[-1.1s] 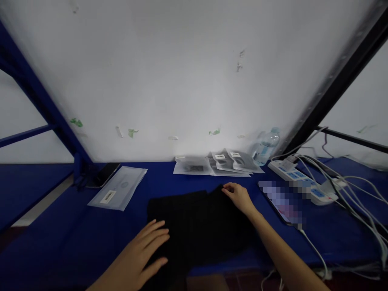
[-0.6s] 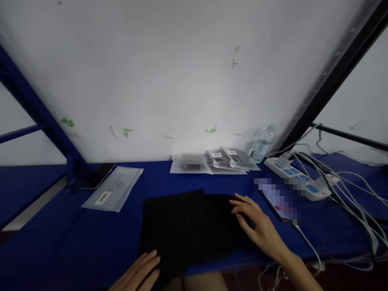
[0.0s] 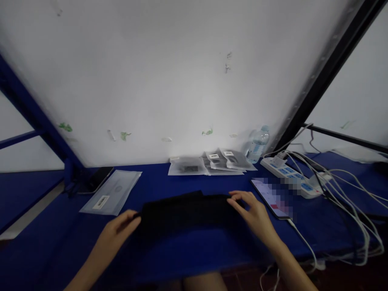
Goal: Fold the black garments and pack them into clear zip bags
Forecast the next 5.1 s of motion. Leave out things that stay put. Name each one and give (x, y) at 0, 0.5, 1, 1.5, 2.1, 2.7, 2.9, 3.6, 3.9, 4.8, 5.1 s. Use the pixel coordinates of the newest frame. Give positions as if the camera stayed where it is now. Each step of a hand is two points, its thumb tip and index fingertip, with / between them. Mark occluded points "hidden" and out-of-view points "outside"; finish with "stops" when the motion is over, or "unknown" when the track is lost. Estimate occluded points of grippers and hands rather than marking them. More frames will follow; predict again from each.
black garment: (191, 212) (193, 210) (196, 206) (184, 210) (195, 210) (183, 208) (182, 208) (179, 213) (179, 214) (182, 232) (183, 230)
clear zip bag with barcode label: (112, 192) (112, 192) (112, 192) (112, 192) (112, 192) (112, 192) (112, 192) (112, 192) (113, 192) (151, 204) (167, 208)
left hand: (141, 218)/(143, 221) (153, 221)/(162, 205) (160, 225)/(168, 208) (160, 225)/(168, 207) (169, 239)/(177, 218) (166, 240)/(173, 217) (161, 237)/(168, 214) (135, 191)/(135, 192) (135, 187)/(130, 192) unknown
right hand: (228, 199)/(230, 202) (230, 199)/(235, 201) (226, 183)/(230, 187) (200, 198)/(202, 197) (217, 194)/(222, 196) (169, 238)/(168, 215) (172, 237)/(170, 217) (180, 206)/(188, 207) (180, 207)/(187, 205) (187, 220)/(184, 210) (189, 220)/(188, 214)

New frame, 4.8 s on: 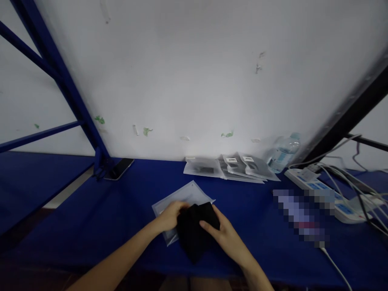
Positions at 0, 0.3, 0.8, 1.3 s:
clear zip bag with barcode label: (168, 197) (183, 204) (182, 198) (177, 200)
right hand: (202, 220)/(199, 209) (204, 221)/(202, 214) (203, 220)/(199, 210) (199, 202)/(196, 206)

